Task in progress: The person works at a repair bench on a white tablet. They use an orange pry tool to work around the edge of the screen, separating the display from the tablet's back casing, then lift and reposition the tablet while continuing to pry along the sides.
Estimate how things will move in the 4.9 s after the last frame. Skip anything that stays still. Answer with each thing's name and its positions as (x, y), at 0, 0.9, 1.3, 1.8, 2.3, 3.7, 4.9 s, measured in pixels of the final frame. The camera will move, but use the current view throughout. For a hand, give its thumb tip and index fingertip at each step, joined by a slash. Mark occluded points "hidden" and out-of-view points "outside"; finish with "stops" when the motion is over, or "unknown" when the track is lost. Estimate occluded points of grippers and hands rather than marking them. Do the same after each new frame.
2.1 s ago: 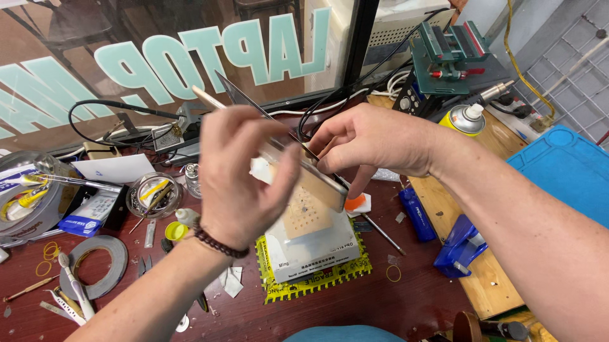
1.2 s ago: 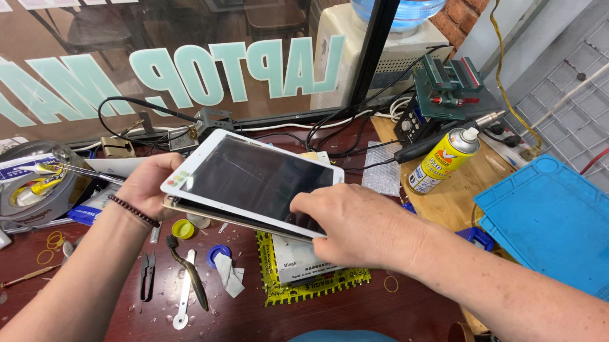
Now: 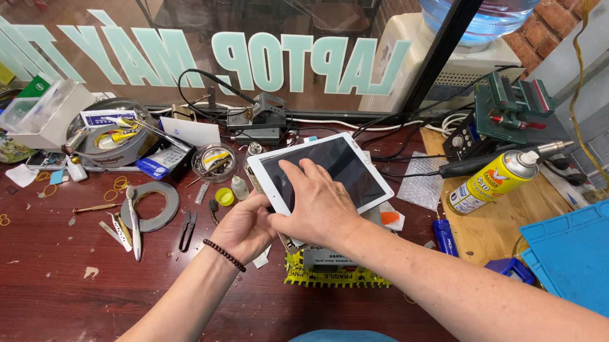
white tablet: (322, 181) (320, 185) (316, 178) (337, 148) (340, 140) (345, 140) (319, 188)
left hand: (273, 196)/(278, 177) (273, 210)/(278, 190) (287, 178)/(291, 158) (318, 145)/(314, 131) (320, 137)/(315, 121) (329, 140)/(320, 121) (261, 185)/(276, 181)
right hand: (278, 221)/(288, 162) (282, 219)/(290, 199) (306, 177)/(300, 152) (349, 132)/(332, 121) (351, 119)/(333, 111) (354, 124)/(335, 112) (394, 194)/(388, 188)

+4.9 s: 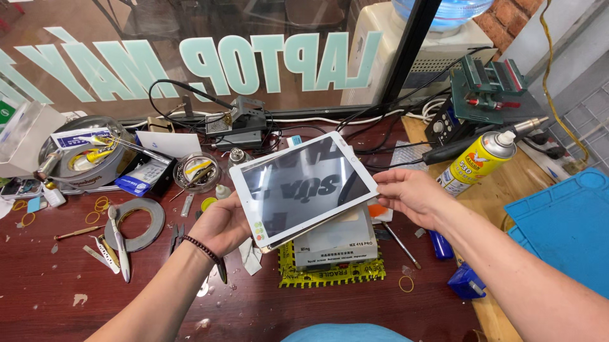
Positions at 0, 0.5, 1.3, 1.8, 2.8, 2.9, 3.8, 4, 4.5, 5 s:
white tablet: (304, 188) (311, 181) (274, 165) (290, 176) (315, 184) stops
translucent plastic sheet: (331, 234) (331, 234) (334, 196) (330, 180) (322, 140) stops
left hand: (245, 191)/(261, 185) (252, 172)/(265, 160) (204, 163)/(220, 156) (219, 173)/(235, 165) (252, 183)/(242, 150) (252, 185)/(250, 148) (253, 196)/(260, 192) (254, 195)/(265, 191) stops
right hand: (380, 186)/(374, 181) (384, 198)/(376, 192) (357, 185)/(358, 187) (365, 154)/(362, 163) (391, 174)/(383, 178) (389, 179)/(381, 184) (383, 192)/(373, 188) (385, 191)/(374, 187) (386, 199)/(384, 195) (382, 192)/(383, 195)

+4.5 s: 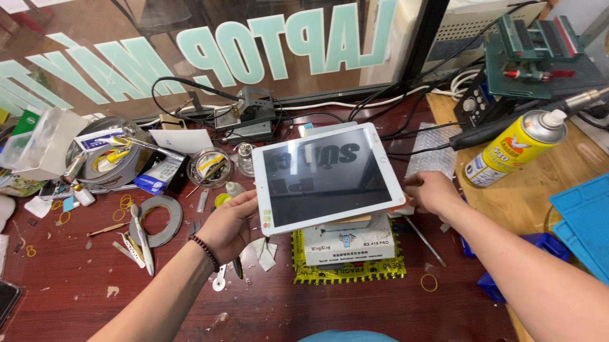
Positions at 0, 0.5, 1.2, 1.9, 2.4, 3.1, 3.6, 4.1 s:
white tablet: (326, 177) (326, 179) (322, 180) (325, 178) (333, 183) (327, 180) (316, 185) (326, 182)
small blue pry blade: (306, 128) (306, 128) (306, 128) (306, 128) (305, 129) (258, 105) (247, 135) (261, 113)
left hand: (257, 198)/(272, 192) (257, 199)/(274, 193) (260, 206)/(276, 194) (251, 167)/(265, 155) (264, 159)/(264, 149) (257, 174)/(278, 176) (269, 182)/(279, 178) (272, 177)/(282, 178)
right hand: (405, 192)/(404, 186) (401, 184)/(402, 187) (413, 182)/(413, 186) (345, 110)/(347, 110) (310, 138)/(306, 124) (265, 110)/(265, 108) (250, 132)/(250, 129) (265, 114)/(266, 109)

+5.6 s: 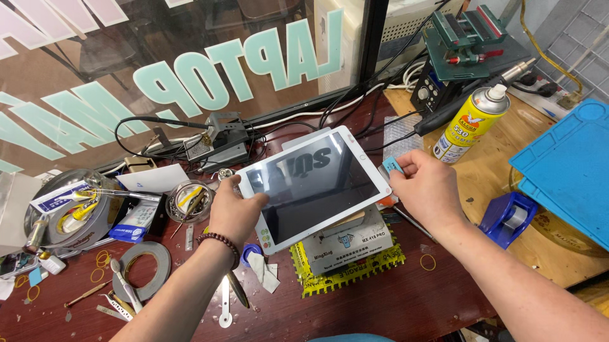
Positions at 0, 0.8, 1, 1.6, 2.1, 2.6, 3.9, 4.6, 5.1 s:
small blue pry blade: (390, 167) (392, 166) (391, 162) (367, 128) (362, 124) (361, 121) (360, 122) (376, 131) (382, 150)
left hand: (264, 197)/(236, 176) (354, 218)/(336, 179) (353, 185)/(330, 151) (333, 159)/(313, 142) (340, 146)/(314, 137) (351, 145)/(331, 132) (347, 128)/(332, 134) (347, 131)/(333, 134) (358, 198)/(345, 131)
right hand: (394, 173)/(397, 168) (396, 170)/(398, 166) (397, 170)/(401, 167) (372, 137)/(373, 135) (369, 137)/(371, 136) (366, 133)/(371, 132) (369, 137)/(374, 138) (380, 145)/(383, 143) (385, 158)/(388, 157)

